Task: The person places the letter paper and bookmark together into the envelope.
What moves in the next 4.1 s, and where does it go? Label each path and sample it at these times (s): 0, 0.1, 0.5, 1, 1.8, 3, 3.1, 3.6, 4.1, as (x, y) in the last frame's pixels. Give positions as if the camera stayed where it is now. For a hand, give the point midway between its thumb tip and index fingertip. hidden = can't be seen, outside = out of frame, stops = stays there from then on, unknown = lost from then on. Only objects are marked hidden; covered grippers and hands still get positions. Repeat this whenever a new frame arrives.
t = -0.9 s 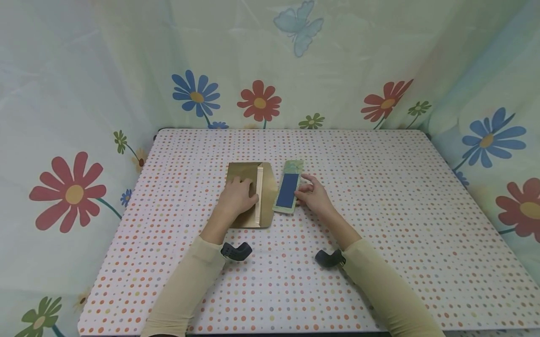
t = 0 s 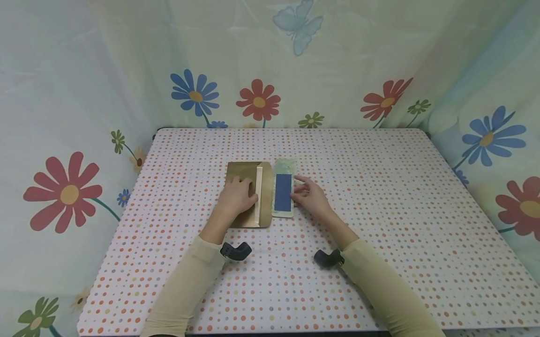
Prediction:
green letter paper with blue bookmark: (284, 188) (281, 191) (279, 191) (275, 192) (274, 193) (269, 192) stops
right hand: (304, 186) (303, 187) (300, 189) (297, 191) (290, 197) (279, 206) (278, 206) (276, 206) (283, 206)

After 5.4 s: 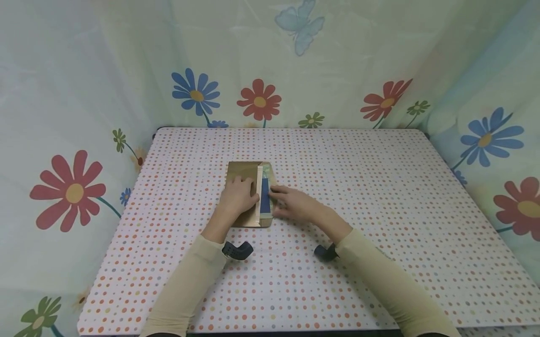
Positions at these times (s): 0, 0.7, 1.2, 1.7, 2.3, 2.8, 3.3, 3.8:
right hand: (282, 203) (281, 205) (278, 205) (274, 205) (276, 205) (273, 207) (270, 208) (278, 204)

